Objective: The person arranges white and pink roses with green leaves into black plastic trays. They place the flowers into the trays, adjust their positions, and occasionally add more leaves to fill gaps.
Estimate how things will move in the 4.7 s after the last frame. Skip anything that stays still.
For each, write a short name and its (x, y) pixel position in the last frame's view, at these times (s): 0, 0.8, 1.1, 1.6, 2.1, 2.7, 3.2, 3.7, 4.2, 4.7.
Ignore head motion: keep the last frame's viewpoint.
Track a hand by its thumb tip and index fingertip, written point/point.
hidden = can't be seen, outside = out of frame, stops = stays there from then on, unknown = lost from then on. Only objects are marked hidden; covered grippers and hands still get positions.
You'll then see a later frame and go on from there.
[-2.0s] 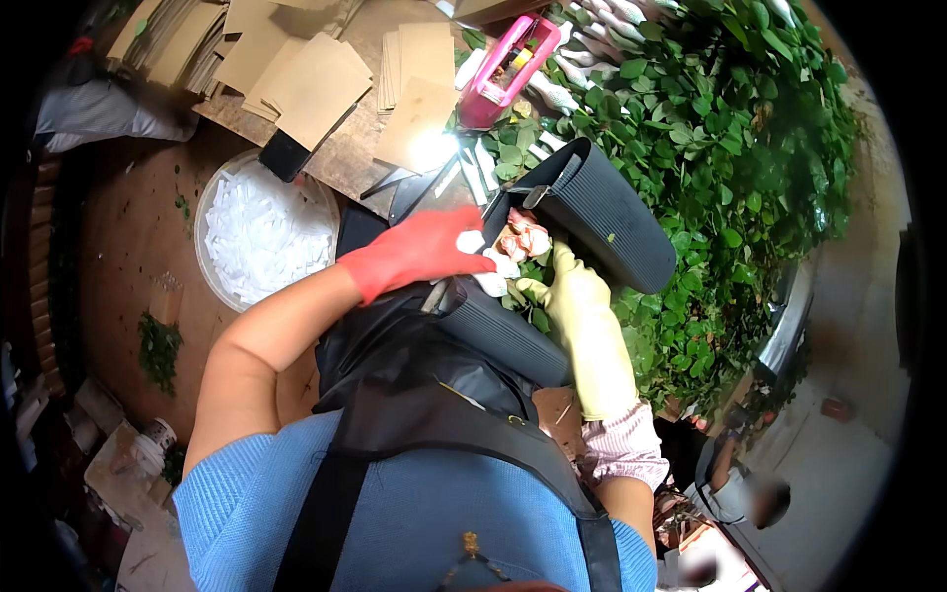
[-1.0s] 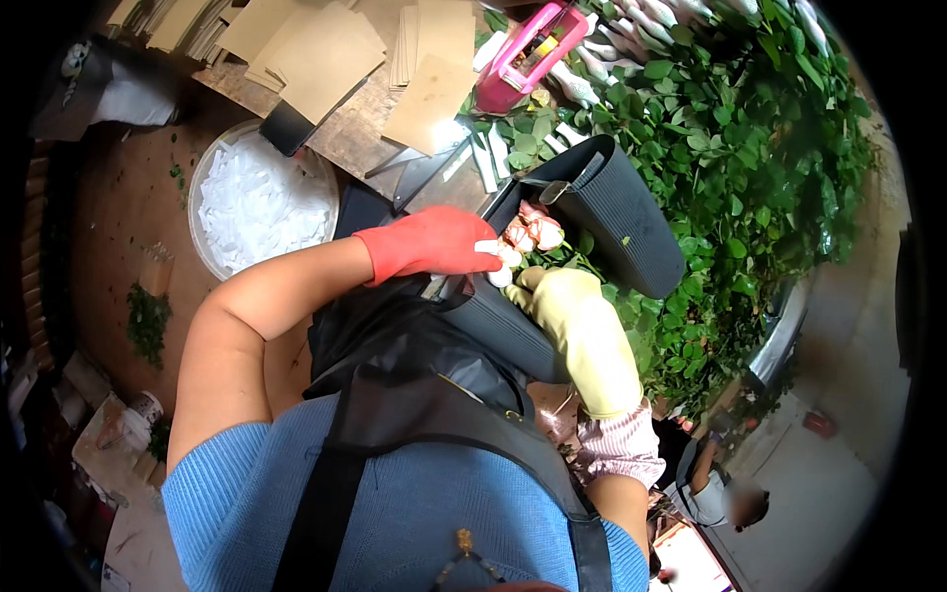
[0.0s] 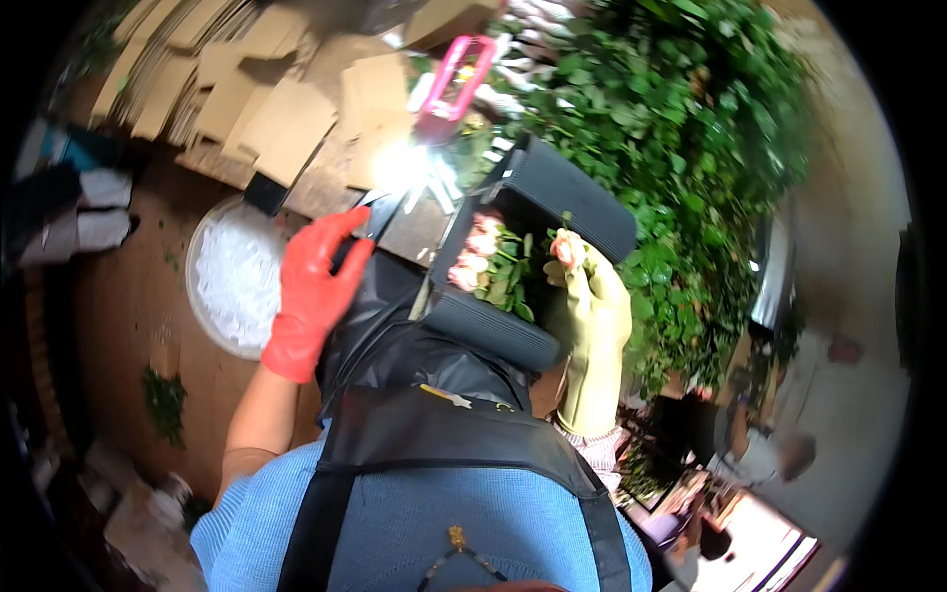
pink rose with leafy stem: (567, 255) (619, 329) (623, 324) (760, 490) hidden hidden hidden hidden hidden hidden
pink rose with leafy stem: hidden hidden hidden hidden (501, 253) (489, 251) (528, 264) (525, 264) (525, 268) (549, 281)
left hand: (365, 245)/(362, 215) (614, 339)/(644, 313) (598, 331)/(628, 326) (485, 261)/(491, 245) (446, 219)/(453, 210) (445, 246)/(451, 237) (519, 281)/(523, 257) (511, 283)/(510, 269) (516, 282)/(510, 277) (417, 225)/(420, 218)
right hand: (565, 255)/(562, 238) (599, 337)/(590, 315) (601, 327)/(602, 295) (765, 482)/(777, 467) (662, 415)/(672, 397) (498, 264)/(512, 259) (530, 282)/(529, 262) (523, 281)/(528, 262) (524, 279)/(532, 267) (538, 286)/(541, 262)

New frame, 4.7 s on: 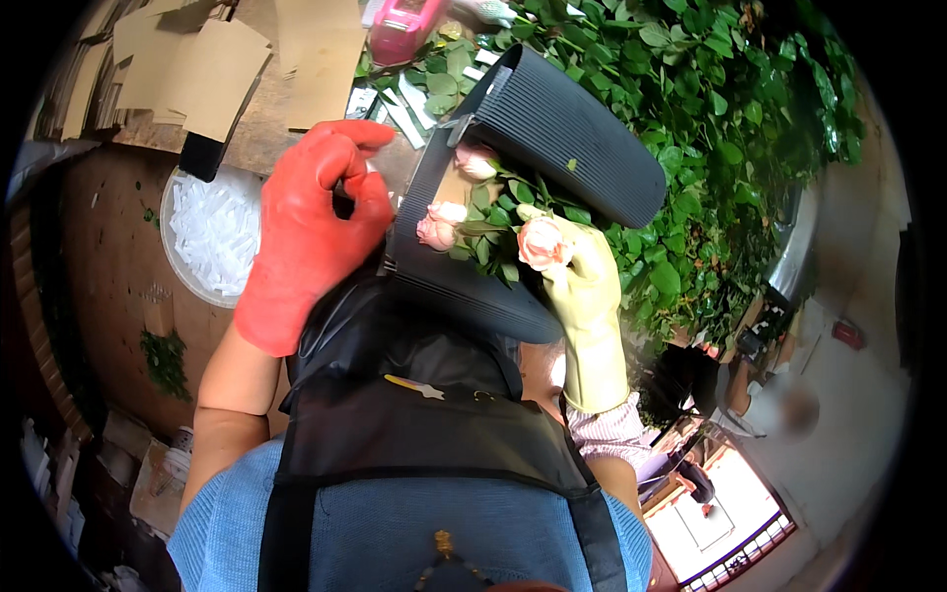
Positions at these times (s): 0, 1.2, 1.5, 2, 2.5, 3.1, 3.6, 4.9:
pink rose with leafy stem: (543, 243) (539, 223) (473, 221) (456, 213) (453, 213) (447, 213) (447, 213) hidden
pink rose with leafy stem: (481, 163) (481, 163) (481, 163) (481, 163) (481, 163) (467, 175) (515, 211) (529, 221)
pink rose petal: hidden (519, 213) (407, 170) (197, 248) stops
left hand: (363, 177)/(362, 171) (542, 236)/(544, 207) (425, 186)/(432, 151) (397, 215)/(399, 180) (432, 244)/(438, 167) (442, 228)/(436, 201) (453, 227)/(454, 161) (424, 190)/(428, 167)
right hand: (530, 246)/(535, 214) (539, 246)/(541, 225) (535, 227)/(539, 202) (476, 255)/(485, 247) (489, 251)/(478, 216) (483, 199)/(489, 175) (526, 226)/(518, 204) (583, 259)/(594, 253)

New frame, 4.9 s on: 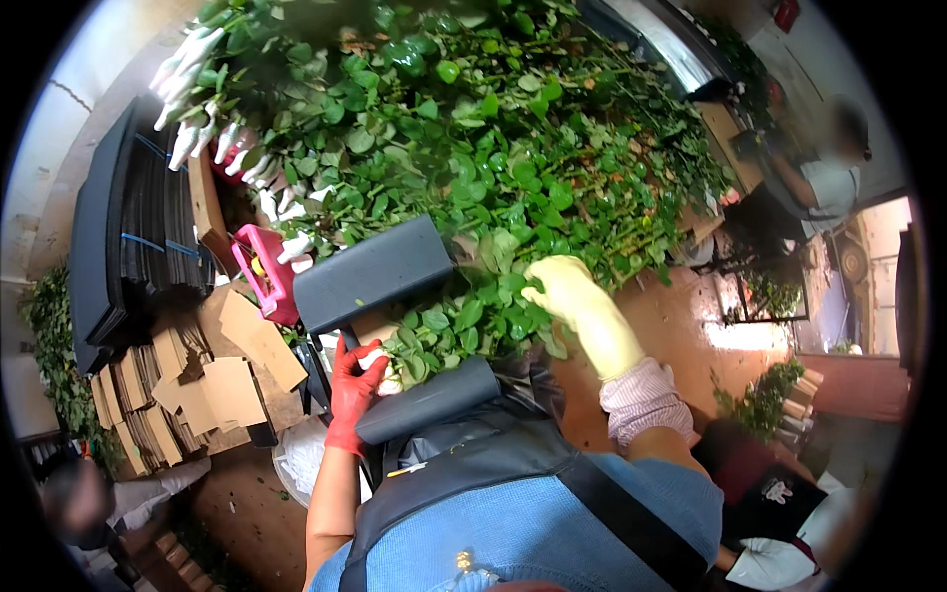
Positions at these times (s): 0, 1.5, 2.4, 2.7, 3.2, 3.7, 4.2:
pink rose with leafy stem: hidden (437, 166) (721, 293) (620, 271) (478, 291) (394, 326) (397, 327)
white mesh sleeve: hidden (290, 246) (595, 580) (548, 546) stops
left hand: (385, 362)/(377, 346) (393, 357)/(384, 341) (395, 357)/(381, 336) (391, 358)/(378, 344) (395, 363)/(387, 337) (404, 354)/(385, 340) (399, 354)/(377, 329)
right hand: (526, 291)/(533, 276) (521, 101)/(508, 100) (751, 214)/(737, 168) (613, 216)/(603, 187) (529, 247)/(513, 224) (396, 331)/(404, 322) (415, 337)/(424, 332)

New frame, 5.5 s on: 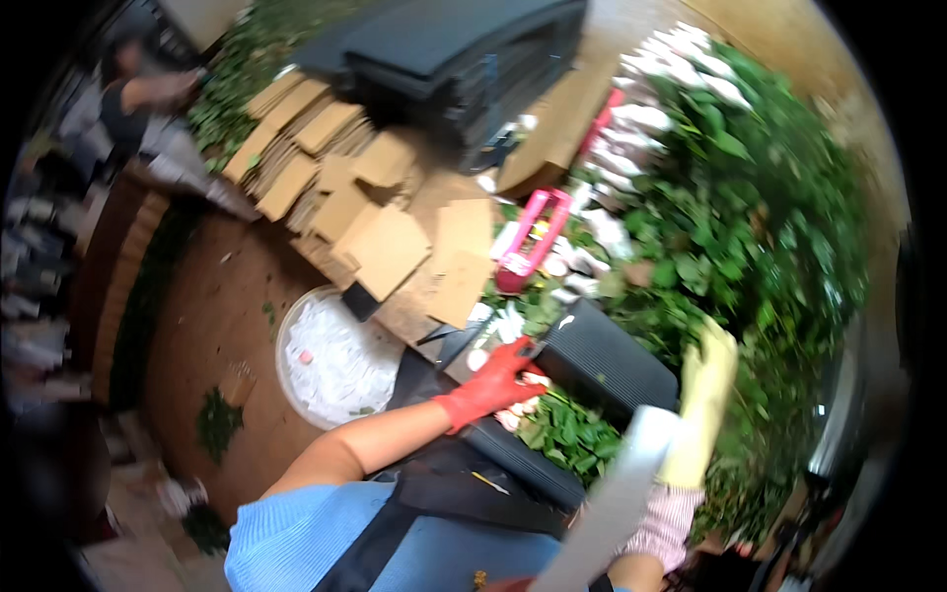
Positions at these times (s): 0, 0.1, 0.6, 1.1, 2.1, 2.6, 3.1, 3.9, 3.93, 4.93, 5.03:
black corrugated wrapping sheet: (607, 366) (607, 366) (607, 366) (607, 366) (607, 366) (607, 366) (607, 366) (633, 336) (667, 322) (585, 401) (585, 399)
pink rose with leafy stem: (673, 296) (686, 317) (784, 396) (715, 572) (590, 408) (592, 409) (554, 379) (583, 400) (583, 400) hidden hidden
white mesh sleeve: (604, 229) (625, 251) (829, 360) outside outside stops
left hand: (540, 391)/(538, 373) (541, 393)/(539, 376) (534, 382)/(529, 367) (531, 379)/(528, 360) (542, 384)/(534, 369) (540, 383)/(537, 366) (539, 384)/(535, 363) (539, 379)/(545, 354) (537, 377)/(543, 353) (535, 430)/(585, 399) (537, 426)/(584, 396)
right hand: (695, 350)/(698, 326) (703, 369)/(706, 346) (782, 413)/(792, 371) (743, 526)/(767, 516) (637, 442)/(635, 418) (656, 442)/(660, 419) (564, 389)/(562, 377) (690, 424)/(692, 393) (680, 436)/(679, 406) (516, 464)/(529, 429) (515, 455)/(521, 423)

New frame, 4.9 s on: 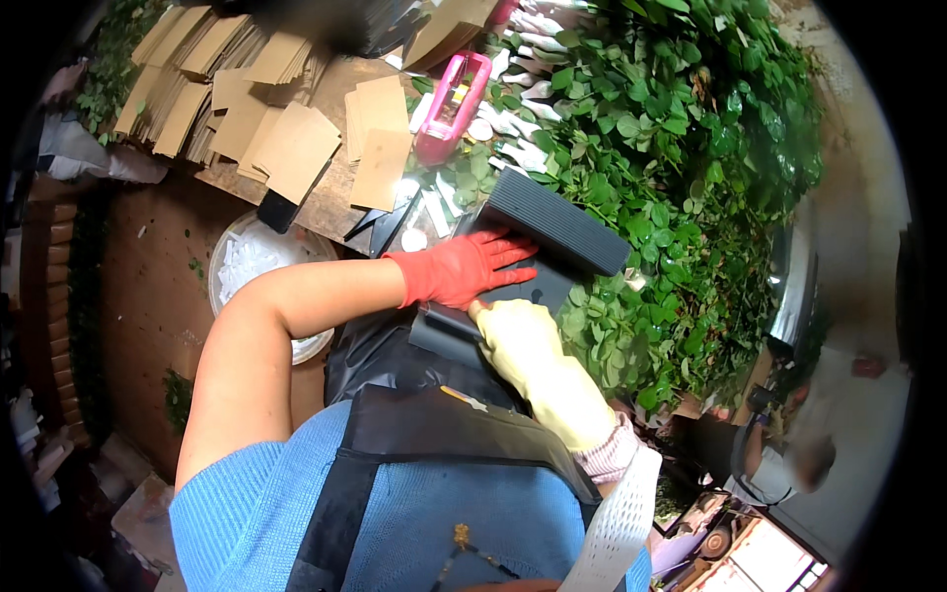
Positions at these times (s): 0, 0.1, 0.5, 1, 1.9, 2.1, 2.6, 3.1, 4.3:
black corrugated wrapping sheet: (536, 269) (533, 266) (561, 241) (550, 250) (565, 255) (598, 251) stops
brown cardboard piece: (380, 169) (380, 169) (372, 183) (503, 282) (520, 257) (528, 262) (576, 270) stops
leafy rose in white sleeve: hidden hidden hidden hidden hidden hidden (630, 193) (550, 339) (540, 340)
left hand: (486, 311)/(533, 269) (487, 306)/(531, 267) (507, 305)/(541, 269) (506, 306)/(530, 275) (453, 287)/(481, 271) (457, 292)/(475, 273) (446, 295)/(469, 269) (442, 308)/(458, 290) (446, 308)/(459, 294)
right hand: (477, 349)/(481, 309) (473, 339)/(472, 303) (397, 179)/(380, 157) (518, 296)/(516, 290) (502, 304)/(512, 306) (621, 188)/(613, 180) (676, 230)/(669, 209) (595, 344)/(596, 328) (685, 177)/(678, 174)

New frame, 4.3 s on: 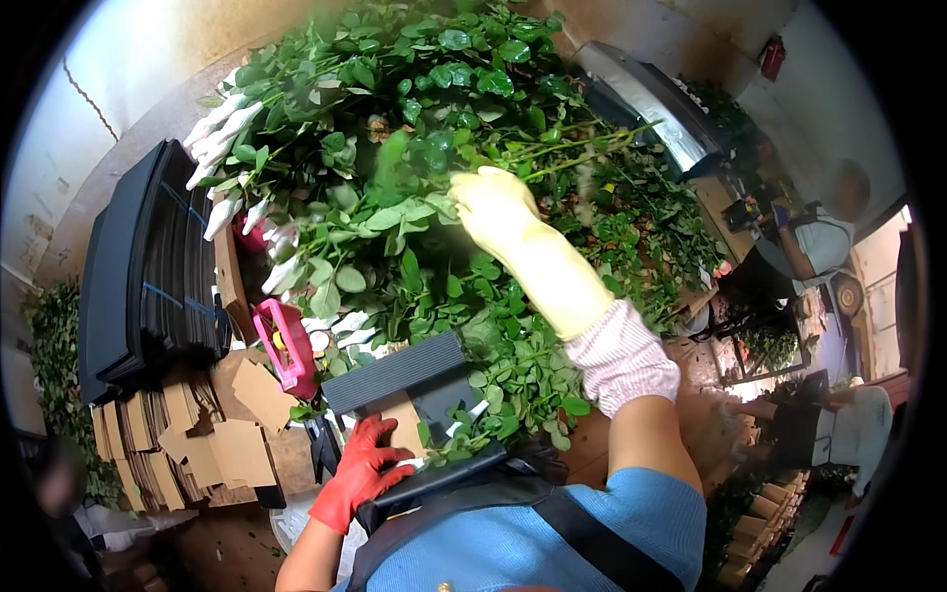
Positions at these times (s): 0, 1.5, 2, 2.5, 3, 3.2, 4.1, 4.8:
leafy rose in white sleeve: (422, 210) (507, 401) (496, 410) hidden hidden hidden hidden hidden
leafy rose in white sleeve: hidden hidden (445, 251) (492, 395) stops
bunch of leafy sleeved roses: hidden hidden hidden (346, 76) (346, 76) (344, 64) (385, 112) (407, 158)
left hand: (411, 472)/(410, 456) (412, 474)/(405, 434) (407, 456)/(404, 442) (407, 456)/(400, 422) (412, 459)/(405, 419) (414, 461)/(405, 420) (413, 456)/(400, 415) (407, 455)/(398, 413)
right hand: (461, 206)/(458, 208) (575, 382)/(565, 376) (462, 255)/(469, 247) (533, 360)/(521, 354) (441, 168)/(416, 126) (364, 58)/(352, 33) (395, 168)/(400, 160) (449, 131)/(431, 101)

